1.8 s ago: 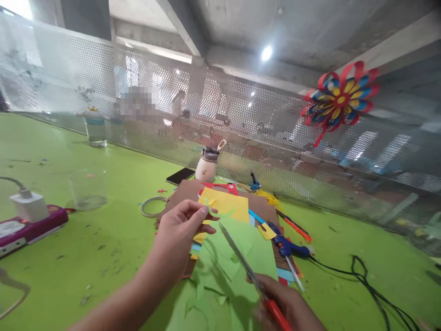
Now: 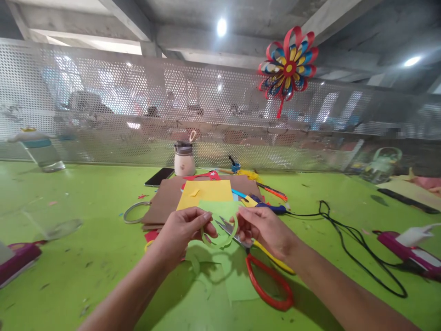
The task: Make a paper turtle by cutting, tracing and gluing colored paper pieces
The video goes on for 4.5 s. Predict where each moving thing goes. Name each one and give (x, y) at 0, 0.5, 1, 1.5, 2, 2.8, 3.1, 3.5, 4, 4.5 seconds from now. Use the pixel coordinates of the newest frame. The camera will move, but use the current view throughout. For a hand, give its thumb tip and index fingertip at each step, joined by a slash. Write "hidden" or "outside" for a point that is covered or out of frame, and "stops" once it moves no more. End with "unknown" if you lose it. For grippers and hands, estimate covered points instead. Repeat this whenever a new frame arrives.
thin green paper ring: (221, 230) (220, 226) (228, 228) (231, 221) (230, 224) (218, 231) (216, 231) (218, 232) (199, 220) (194, 227)
left hand: (215, 214)/(212, 226) (216, 212)/(215, 220) (211, 210)/(219, 219) (220, 220)/(216, 226) (219, 220)/(215, 226) (210, 213)/(207, 217) (211, 213)/(208, 216) (213, 215)/(209, 218) (197, 211)/(199, 206) (194, 216)/(195, 202)
right hand: (238, 210)/(236, 227) (237, 216)/(235, 224) (239, 217)/(237, 225) (246, 207)/(240, 218) (250, 203)/(240, 219) (233, 233)/(234, 237) (230, 236)/(233, 241) (234, 232)/(234, 238) (242, 213)/(242, 217) (249, 250)/(240, 228)

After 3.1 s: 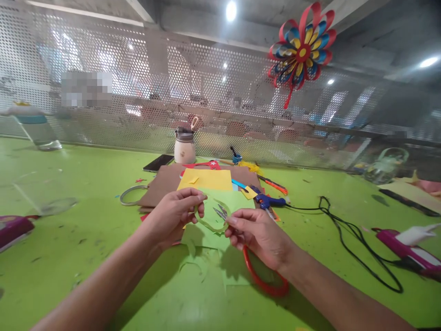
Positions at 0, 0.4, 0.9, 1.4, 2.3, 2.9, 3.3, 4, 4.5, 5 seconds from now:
scissors with red and yellow handles: (246, 250) (246, 250) (246, 250) (248, 233) (260, 233) stops
thin green paper ring: (212, 215) (215, 216) (196, 204) (190, 211) (176, 203) (193, 218) (202, 233) hidden hidden hidden
light green paper sheet: (217, 237) (217, 237) (217, 237) (217, 237) (217, 237) (218, 232) (220, 225) (215, 220) (218, 225) (221, 215)
left hand: (209, 197)/(205, 200) (210, 198)/(206, 202) (194, 195)/(196, 190) (190, 200)/(192, 187) (179, 188)/(181, 181) (197, 203)/(201, 196) (200, 225)/(213, 218) (217, 251)/(224, 254) (216, 263)/(223, 264) (221, 263)/(231, 265)
right hand: (228, 220)/(230, 226) (232, 217)/(231, 223) (241, 201)/(240, 205) (245, 237)/(237, 216) (216, 189)/(215, 185) (222, 198)/(223, 201) (212, 202)/(214, 203) (200, 207)/(200, 207) (198, 210)/(197, 208) (196, 178)/(188, 166)

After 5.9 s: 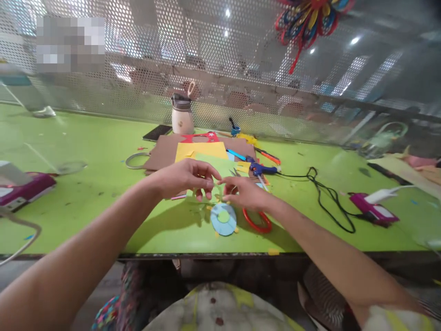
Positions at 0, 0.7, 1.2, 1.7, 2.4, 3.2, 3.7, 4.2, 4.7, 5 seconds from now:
thin green paper ring: (214, 193) (225, 218) (225, 219) (224, 222) (226, 221) (226, 222) (225, 223) (225, 223) (225, 219) (225, 219)
left hand: (218, 188)/(222, 183) (232, 203)/(230, 203) (230, 202)/(230, 204) (225, 204)/(228, 207) (217, 210)/(214, 204) (225, 234)/(223, 210) (224, 233)/(222, 211) (224, 239)/(223, 214) (222, 232)/(222, 214) (222, 231)/(222, 213)
right hand: (224, 199)/(216, 187) (232, 202)/(239, 215) (237, 209)/(236, 209) (240, 223)/(234, 221) (243, 222)/(235, 219) (237, 219)/(243, 224) (234, 216)/(240, 222) (244, 228)/(238, 235) (242, 220)/(243, 229) (242, 221)/(237, 229)

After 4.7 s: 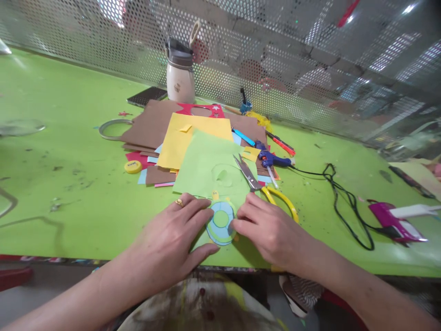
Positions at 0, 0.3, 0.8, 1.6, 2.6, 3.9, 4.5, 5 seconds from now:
left hand: (215, 241)/(218, 215) (215, 239)/(218, 215) (214, 240)/(220, 210) (215, 240)/(221, 206) (208, 237)/(217, 205) (208, 235)/(220, 201) (209, 236)/(218, 204) (203, 244)/(213, 221)
right hand: (243, 227)/(242, 237) (243, 227)/(234, 236) (242, 231)/(234, 237) (251, 231)/(243, 240) (244, 229)/(236, 230) (240, 228)/(229, 220) (236, 230)/(225, 216) (234, 233)/(224, 216)

